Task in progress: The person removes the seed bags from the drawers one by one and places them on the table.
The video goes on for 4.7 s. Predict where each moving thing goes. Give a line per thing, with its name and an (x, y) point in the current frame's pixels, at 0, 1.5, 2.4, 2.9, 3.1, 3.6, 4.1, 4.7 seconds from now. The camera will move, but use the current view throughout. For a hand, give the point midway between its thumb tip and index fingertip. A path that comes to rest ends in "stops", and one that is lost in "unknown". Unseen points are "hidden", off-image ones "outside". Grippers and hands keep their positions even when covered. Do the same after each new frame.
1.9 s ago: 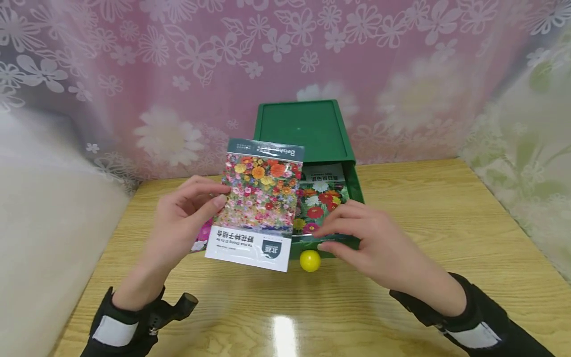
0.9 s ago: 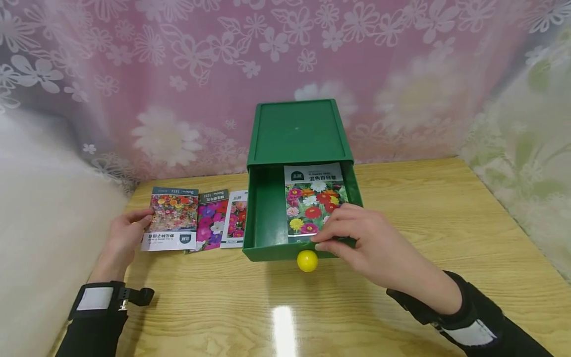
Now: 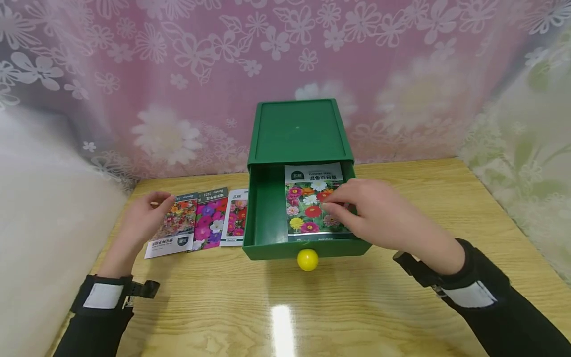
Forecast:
zinnia seed bag: (314, 201) (299, 203) (312, 201) (309, 208) (301, 214) (252, 202) (169, 197) (135, 220)
left hand: (178, 197) (274, 213) (288, 205) (282, 204) (275, 207) (225, 196) (150, 192) (116, 213)
right hand: (327, 216) (321, 205) (337, 182) (342, 205) (336, 220) (331, 242) stops

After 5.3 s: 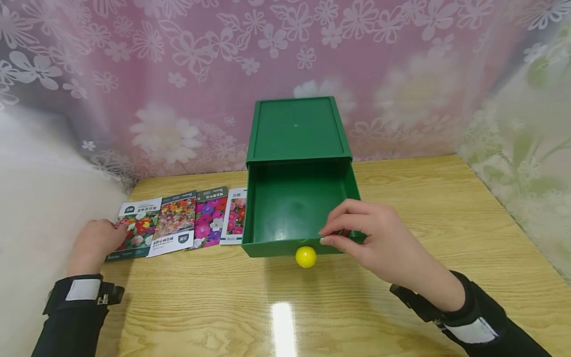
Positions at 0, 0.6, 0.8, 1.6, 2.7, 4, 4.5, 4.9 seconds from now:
zinnia seed bag: (137, 228) (125, 231) stops
green drawer with yellow knob: (303, 208) (303, 208) (303, 208) (303, 202) (300, 172) stops
green drawer with yellow knob: hidden hidden hidden hidden (294, 198) (299, 198) (299, 204) (301, 215)
left hand: (124, 231) (188, 183) (218, 173) (254, 163) (250, 162) (260, 165) stops
right hand: (328, 243) (313, 271) (311, 263) (304, 251) (302, 186) (301, 206) (302, 227) (303, 248)

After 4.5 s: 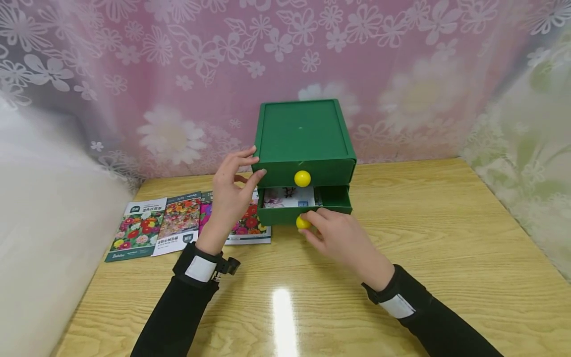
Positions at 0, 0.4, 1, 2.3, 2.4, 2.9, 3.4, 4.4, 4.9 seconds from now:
green drawer with yellow knob: (303, 205) (305, 216) (308, 227) stops
white seed bag with pink blossoms: (289, 197) (289, 197) (289, 197) (289, 197) (289, 197) (292, 225) (292, 225) (288, 224) (308, 221)
right hand: (306, 228) (307, 248) (309, 274) (314, 224) (312, 223) (313, 217) (313, 219) (309, 217) (334, 211)

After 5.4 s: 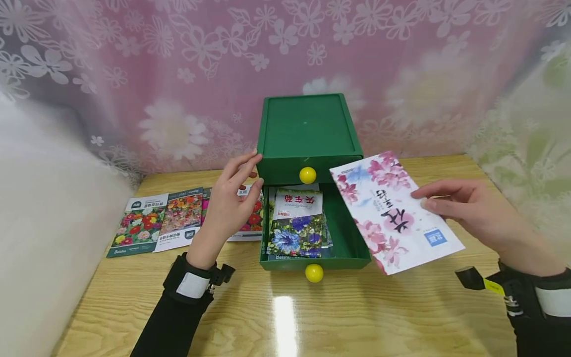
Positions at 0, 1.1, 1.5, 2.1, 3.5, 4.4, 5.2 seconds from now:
white seed bag with pink blossoms: (394, 212) (379, 214) (373, 214) (376, 209) stops
blue cornflower seed bag: (298, 223) (298, 223) (298, 223) (298, 223) (295, 224) (327, 219) (412, 222)
left hand: (266, 168) (267, 170) (267, 171) (267, 169) (273, 185) (304, 226) (319, 242)
right hand: (422, 200) (392, 209) (388, 209) (351, 204) (315, 219) (352, 205) (435, 219)

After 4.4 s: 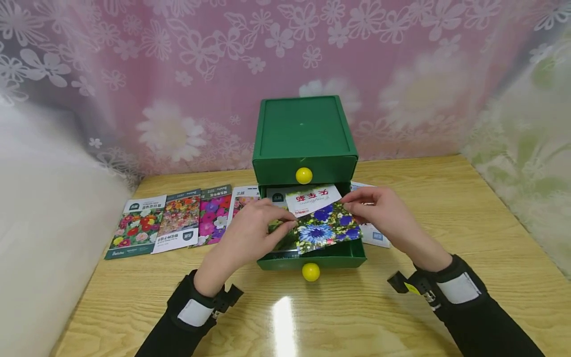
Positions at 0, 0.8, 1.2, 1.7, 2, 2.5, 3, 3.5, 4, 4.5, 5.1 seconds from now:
blue cornflower seed bag: (322, 217) (404, 219) (406, 219) (402, 223) (403, 218) stops
yellow sunflower seed bag: (280, 213) (280, 213) (280, 213) (280, 213) (280, 213) (280, 213) (302, 220) (306, 219) (326, 219) (376, 236) (446, 222)
left hand: (301, 225) (315, 241) (306, 237) (296, 234) (292, 231) (298, 239) (285, 228) (287, 224) (299, 220) (314, 238) (304, 235)
right hand: (347, 204) (428, 218) (432, 215) (422, 218) (390, 213) (327, 220) (323, 224) (327, 217) (345, 211) (396, 218) (469, 217)

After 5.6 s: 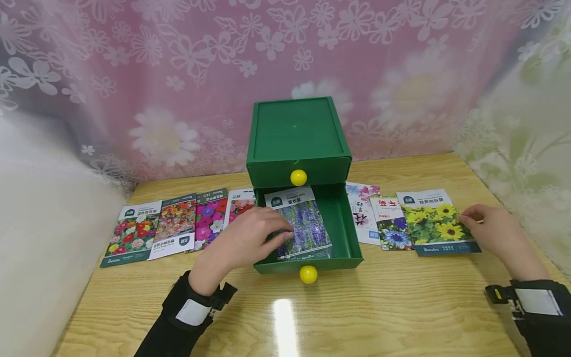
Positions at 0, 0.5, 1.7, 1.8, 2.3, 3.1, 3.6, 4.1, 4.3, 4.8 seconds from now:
purple lavender seed bag: (300, 222) (300, 222) (300, 222) (303, 221) (327, 225) (440, 212) (483, 218) (477, 223) stops
left hand: (296, 236) (286, 229) (281, 235) (284, 232) (299, 229) (309, 245) (300, 243) (288, 227) (278, 204) (267, 166)
right hand: (463, 216) (401, 205) (314, 212) (318, 207) (345, 208) (464, 201) (511, 206) (516, 209) (485, 206) (380, 252)

